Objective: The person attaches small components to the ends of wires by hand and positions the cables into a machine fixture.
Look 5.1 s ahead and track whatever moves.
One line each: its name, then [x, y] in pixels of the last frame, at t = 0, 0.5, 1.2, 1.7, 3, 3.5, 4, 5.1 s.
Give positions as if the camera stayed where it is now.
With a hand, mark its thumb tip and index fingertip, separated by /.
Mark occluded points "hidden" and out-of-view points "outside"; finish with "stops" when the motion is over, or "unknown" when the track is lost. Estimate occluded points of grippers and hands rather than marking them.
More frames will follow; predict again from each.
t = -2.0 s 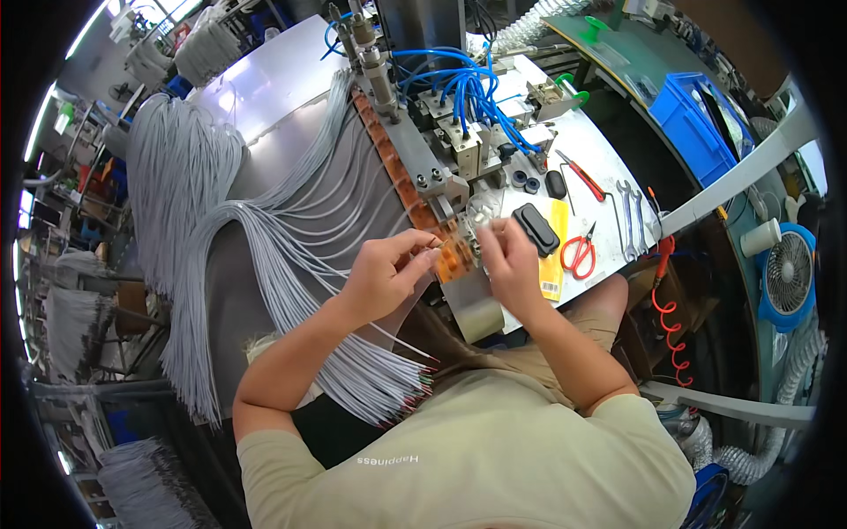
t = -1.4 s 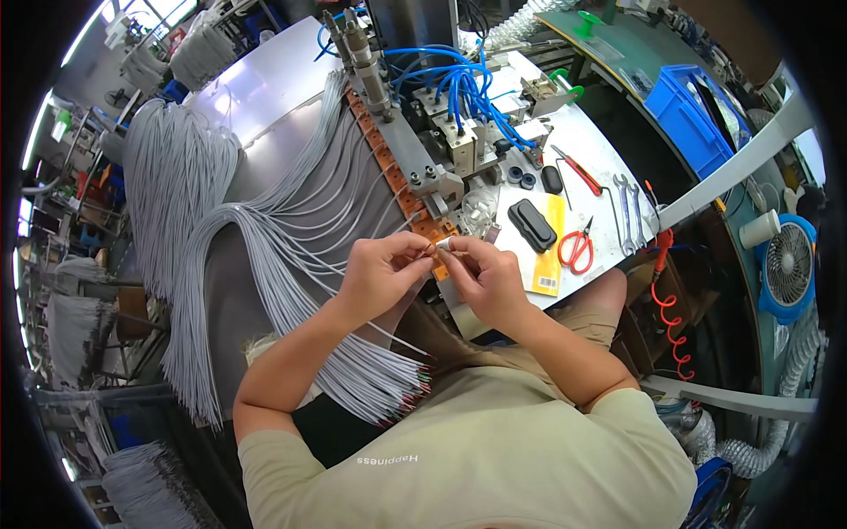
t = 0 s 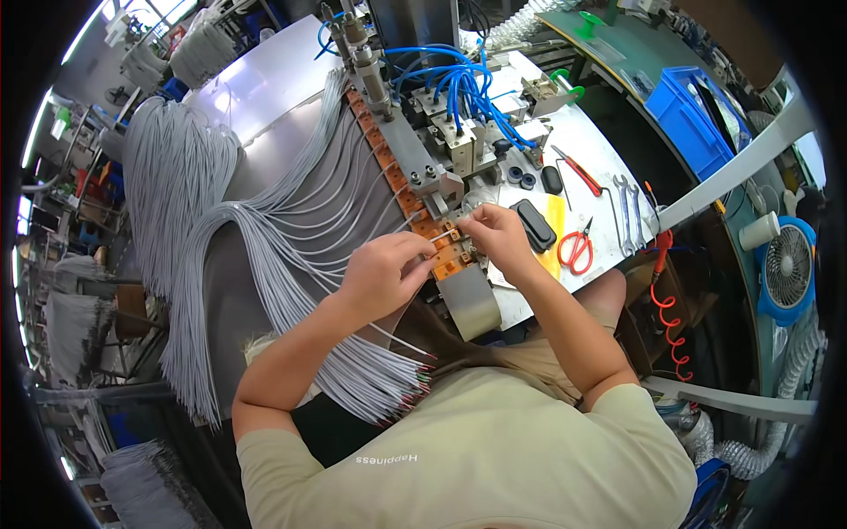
large bundle of gray cables: [288, 291] [288, 291] [288, 291] [288, 291] [288, 291] [327, 312] [314, 331] [301, 310]
gray cable: [437, 238] [416, 216] [416, 216] [416, 216] hidden hidden hidden hidden
gray cable: hidden [429, 244] [435, 250] [438, 257] [404, 245] stops
left hand: [430, 267]/[432, 254] [428, 251]/[433, 242] [430, 262]/[433, 251] [434, 264]/[436, 257] [307, 218]/[292, 200] [319, 284]/[283, 266] [314, 303]/[308, 268] [370, 328]/[371, 320]
right hand: [462, 219]/[467, 226] [462, 245]/[469, 240] [444, 257]/[446, 254] [442, 260]/[447, 255] [497, 212]/[498, 217] [437, 296]/[442, 293] [432, 301]/[437, 298] [456, 317]/[461, 320]

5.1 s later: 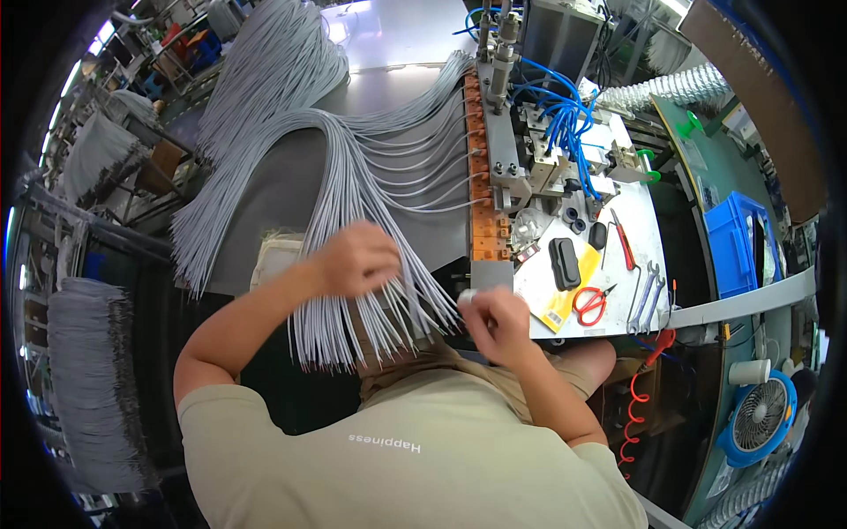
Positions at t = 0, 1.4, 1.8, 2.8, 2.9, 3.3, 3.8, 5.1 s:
large bundle of gray cables: [344, 225] [334, 240] stops
small bunch of gray cables: [421, 280] [437, 291] stops
left hand: [392, 273]/[397, 267] [457, 376]/[465, 372] [477, 359]/[475, 355] [374, 389]/[374, 385] [378, 387]/[375, 384] [400, 376]/[398, 372] [397, 357]/[396, 364] [351, 385]/[349, 372]
right hand: [472, 300]/[476, 303] [486, 408]/[486, 398] [477, 405]/[475, 385] [499, 436]/[500, 422] [503, 430]/[507, 417] [498, 418]/[501, 406] [513, 394]/[511, 391] [524, 424]/[525, 427]

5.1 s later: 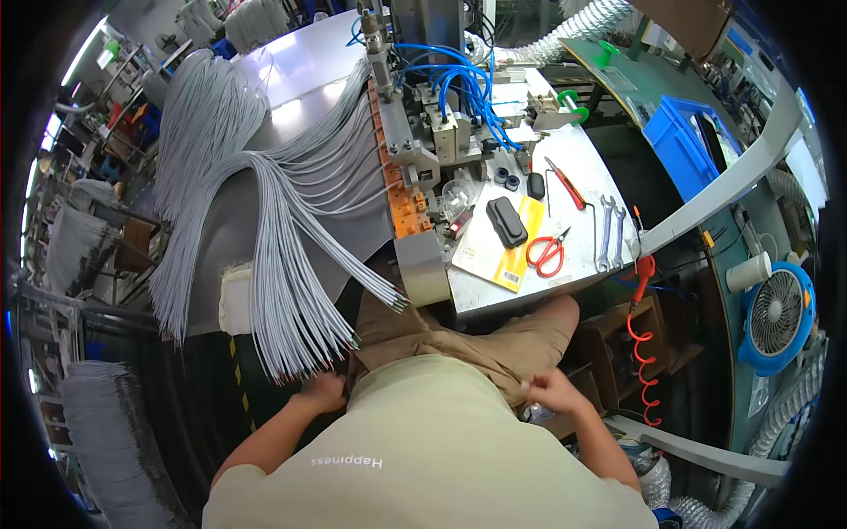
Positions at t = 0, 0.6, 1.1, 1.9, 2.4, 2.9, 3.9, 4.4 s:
small bunch of gray cables: [371, 280] [371, 280] [371, 280] [363, 265] [372, 267] [372, 267] [377, 273] [383, 223]
left hand: [342, 399]/[339, 387] [362, 297]/[380, 259] [361, 309]/[371, 262] [360, 285]/[358, 270] [410, 370]/[412, 363] [414, 376]/[411, 366] [394, 292]/[396, 285] [407, 233]/[408, 240]
right hand: [520, 395]/[524, 398] [427, 339]/[428, 337] [431, 336]/[430, 334] [476, 349]/[473, 333] [457, 371]/[455, 359] [462, 378]/[463, 366] [452, 291]/[451, 277] [435, 235]/[442, 224]

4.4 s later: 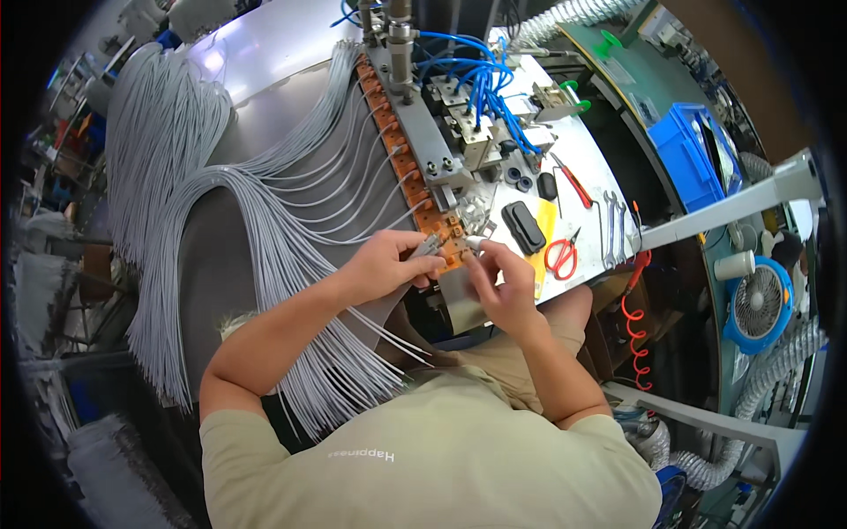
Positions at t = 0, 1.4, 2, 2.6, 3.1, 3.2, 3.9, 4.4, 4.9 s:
left hand: [442, 263]/[440, 267] [434, 266]/[434, 261] [430, 253]/[427, 239] [427, 256]/[430, 237] [420, 250]/[423, 240] [422, 248]/[426, 240] [426, 261]/[424, 253] [425, 252]/[427, 239] [426, 257]/[439, 236]
right hand: [468, 259]/[475, 247] [448, 266]/[450, 257] [465, 225]/[471, 228] [456, 222]/[464, 227] [480, 227]/[481, 229] [471, 256]/[471, 246] [443, 256]/[448, 248] [454, 230]/[464, 231] [457, 217]/[460, 228]

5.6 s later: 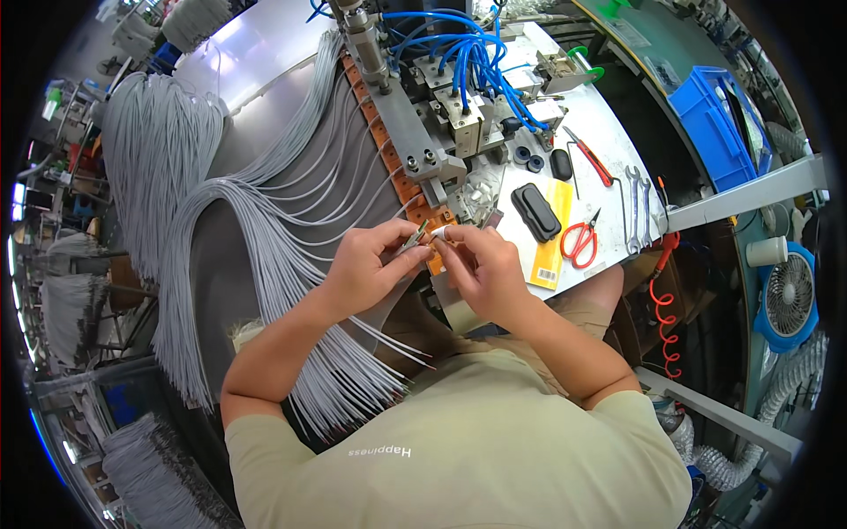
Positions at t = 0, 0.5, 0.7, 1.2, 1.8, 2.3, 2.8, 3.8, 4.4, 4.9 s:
left hand: [420, 250]/[423, 242] [420, 258]/[422, 246] [423, 263]/[428, 255] [423, 264]/[428, 249] [421, 260]/[424, 242] [421, 262]/[423, 242] [414, 242]/[422, 239] [422, 262]/[428, 252] [422, 269]/[430, 253] [415, 252]/[419, 241]
right hand: [441, 247]/[443, 237] [437, 254]/[441, 246] [438, 255]/[447, 245] [458, 212]/[466, 219] [491, 217]/[490, 225] [714, 367]/[597, 414] [453, 262]/[459, 254] [438, 257]/[444, 247] [455, 214]/[466, 219] [468, 209]/[474, 216]

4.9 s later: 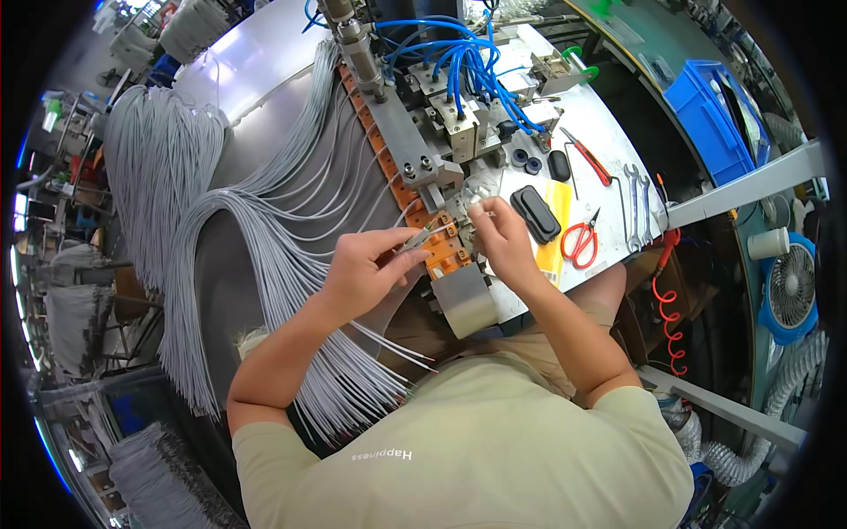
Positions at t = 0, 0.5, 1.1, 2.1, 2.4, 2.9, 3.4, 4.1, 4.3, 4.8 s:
small bunch of gray cables: [412, 242] [415, 248] [412, 252] [410, 292] [414, 249] [415, 247] [413, 255] [419, 260] [411, 256] [411, 243]
left hand: [414, 258]/[418, 247] [419, 259]/[423, 248] [417, 256]/[417, 245] [428, 306]/[439, 288] [419, 257]/[418, 243] [420, 258]/[423, 248] [421, 267]/[424, 256] [420, 274]/[427, 255] [423, 263]/[429, 243] [415, 259]/[420, 246]
right hand: [465, 214]/[471, 220] [438, 259]/[439, 247] [432, 253]/[434, 251] [455, 212]/[461, 219] [460, 217]/[464, 222] [438, 256]/[440, 246] [435, 268]/[440, 257] [455, 219]/[465, 225] [454, 216]/[463, 220] [465, 240]/[469, 238]

